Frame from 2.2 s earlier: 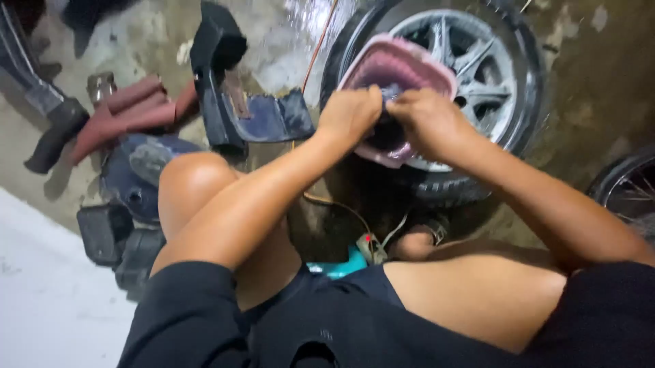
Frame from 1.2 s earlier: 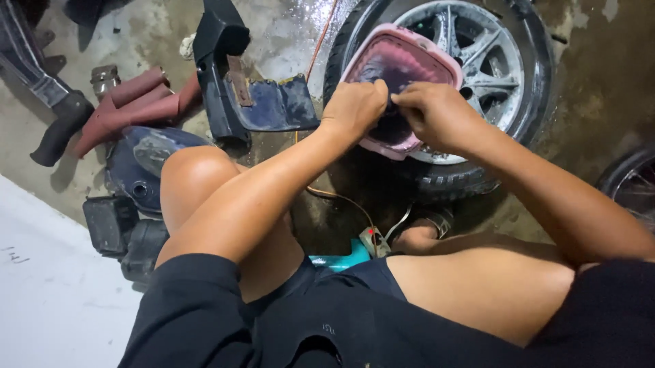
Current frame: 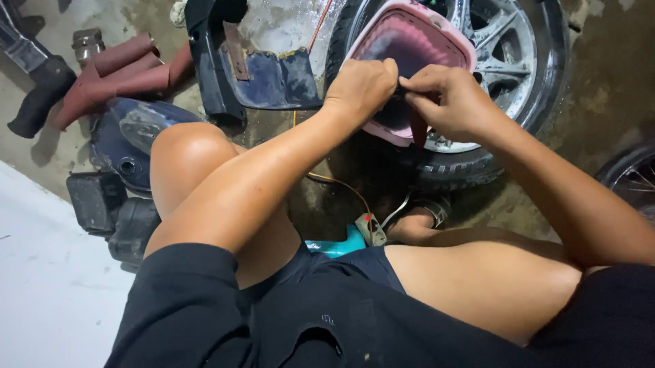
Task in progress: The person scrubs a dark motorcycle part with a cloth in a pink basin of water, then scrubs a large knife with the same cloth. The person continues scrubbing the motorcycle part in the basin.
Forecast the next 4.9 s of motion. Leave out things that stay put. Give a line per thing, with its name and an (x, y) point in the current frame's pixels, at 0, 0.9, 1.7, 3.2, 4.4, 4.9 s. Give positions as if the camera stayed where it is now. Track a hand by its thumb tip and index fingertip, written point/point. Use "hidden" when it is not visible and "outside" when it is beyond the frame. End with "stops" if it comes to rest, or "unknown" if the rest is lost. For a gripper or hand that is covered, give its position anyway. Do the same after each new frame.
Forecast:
long dark blue motorcycle part: (315, 86) (318, 86) (314, 84) (342, 63) (368, 71) (376, 63)
small reddish-brown sandpaper piece: (417, 121) (405, 83) (405, 89) (447, 68) (410, 75) (405, 68)
left hand: (378, 71)/(380, 81) (379, 70)/(378, 77) (380, 72)/(382, 79) (361, 84)/(322, 52) (373, 102)/(361, 59) (380, 93)/(370, 48)
right hand: (406, 96)/(395, 84) (413, 96)/(414, 96) (410, 96)/(412, 103) (449, 76)/(444, 58) (407, 66)/(400, 48) (405, 64)/(407, 35)

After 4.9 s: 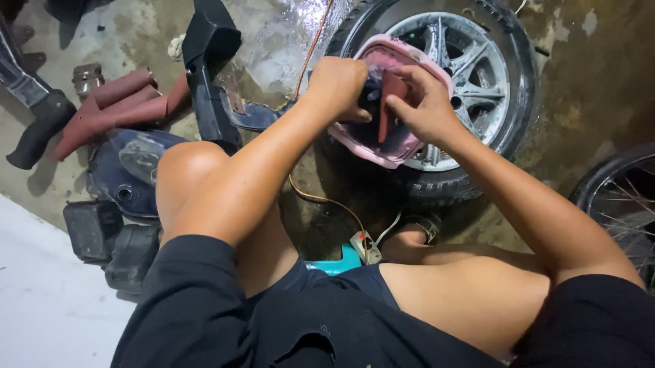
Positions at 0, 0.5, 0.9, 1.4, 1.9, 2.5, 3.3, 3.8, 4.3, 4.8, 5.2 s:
small reddish-brown sandpaper piece: (390, 100) (388, 91) (391, 102) (392, 102) (394, 99) (389, 84) (392, 87) (389, 81) (390, 85) (386, 103) (389, 103)
right hand: (389, 97)/(390, 72) (381, 98)/(385, 67) (387, 101)/(402, 80) (389, 97)/(389, 86) (388, 88)/(389, 83) (385, 75)/(384, 73) (386, 80)/(387, 77) (385, 71)/(388, 62) (386, 78)/(386, 69) (383, 99)/(382, 97) (384, 99)/(384, 95)

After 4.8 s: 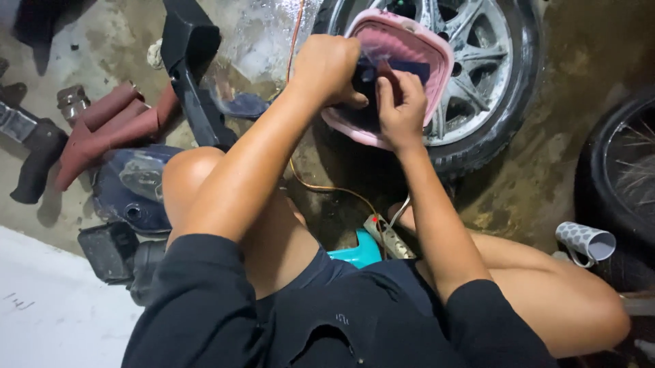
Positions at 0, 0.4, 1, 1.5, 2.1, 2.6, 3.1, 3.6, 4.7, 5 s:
small reddish-brown sandpaper piece: (387, 82) (390, 81) (385, 57) (389, 60) (396, 83) (389, 60) (392, 63) (389, 91) (390, 94) (390, 73)
right hand: (383, 78)/(382, 76) (385, 77)/(384, 73) (379, 50)/(376, 52) (380, 56)/(378, 51) (387, 76)/(388, 70) (382, 55)/(379, 50) (380, 60)/(384, 47) (383, 78)/(385, 66) (384, 77)/(387, 67) (378, 65)/(382, 55)

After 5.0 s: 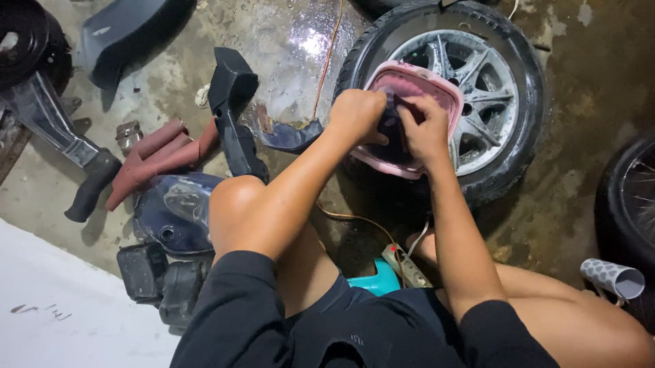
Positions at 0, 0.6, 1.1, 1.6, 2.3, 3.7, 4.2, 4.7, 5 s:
long dark blue motorcycle part: (387, 121) (387, 118) (384, 119) (383, 117) (386, 114) (368, 110) (364, 101) (381, 86) (407, 86)
small reddish-brown sandpaper piece: (406, 112) (407, 126) (407, 110) (402, 128) (403, 124) (476, 110) (491, 98) (467, 89) (438, 69)
left hand: (381, 144)/(374, 109) (383, 141)/(375, 106) (385, 142)/(371, 107) (385, 141)/(369, 106) (381, 138)/(371, 106) (371, 136)/(345, 108) (374, 131)/(347, 102) (397, 112)/(369, 69) (425, 114)/(395, 74)
right hand: (396, 106)/(399, 98) (400, 109)/(407, 103) (397, 101)/(401, 95) (398, 110)/(399, 108) (398, 111)/(400, 108) (465, 108)/(464, 97) (488, 99)/(497, 90) (465, 83)/(464, 67) (428, 62)/(430, 57)

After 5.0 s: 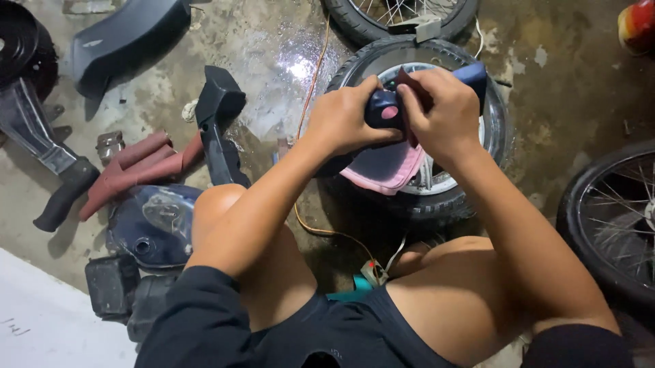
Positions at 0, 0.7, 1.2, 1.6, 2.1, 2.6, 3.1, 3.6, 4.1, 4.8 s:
long dark blue motorcycle part: (385, 108) (387, 113) (390, 113) (389, 123) (384, 123) (388, 116) (384, 108) (380, 109) (380, 107) (387, 125)
small reddish-brown sandpaper piece: (411, 94) (413, 98) (413, 90) (410, 94) (408, 110) (437, 86) (434, 109) (408, 110) (410, 112) (406, 106)
left hand: (401, 134)/(374, 97) (404, 140)/(378, 108) (404, 141)/(383, 105) (401, 154)/(391, 110) (385, 149)/(382, 107) (398, 142)/(378, 108) (394, 135)/(365, 101) (394, 131)/(369, 103) (393, 131)/(363, 106) (399, 154)/(387, 107)
right hand: (403, 88)/(405, 83) (405, 89)/(412, 92) (408, 85)/(415, 91) (402, 89)/(409, 94) (395, 105)/(402, 106) (436, 72)/(434, 69) (426, 110)/(425, 102) (404, 107)/(401, 102) stops

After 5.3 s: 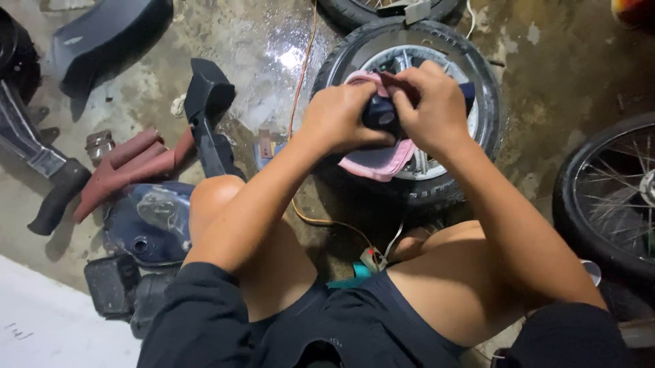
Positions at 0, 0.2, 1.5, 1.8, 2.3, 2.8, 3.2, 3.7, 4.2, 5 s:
long dark blue motorcycle part: (380, 112) (378, 114) (379, 113) (379, 112) (377, 105) (381, 101) (369, 85) (366, 88) (373, 97) (374, 89)
small reddish-brown sandpaper piece: (397, 87) (397, 88) (400, 89) (400, 84) (400, 84) (406, 83) (434, 91) (431, 97) (400, 148) (397, 173)
left hand: (393, 142)/(372, 102) (390, 135)/(379, 92) (385, 137)/(376, 98) (393, 141)/(378, 96) (395, 130)/(379, 87) (399, 128)/(376, 91) (383, 110)/(345, 80) (381, 116)/(335, 86) (386, 125)/(350, 87) (383, 112)/(343, 83)
right hand: (395, 88)/(393, 87) (397, 89)/(395, 87) (395, 91)/(398, 92) (398, 88)/(398, 87) (392, 85)/(398, 85) (397, 79)/(401, 81) (430, 93)/(433, 91) (427, 103)/(430, 95) (391, 163)/(391, 78) (396, 190)/(385, 113)

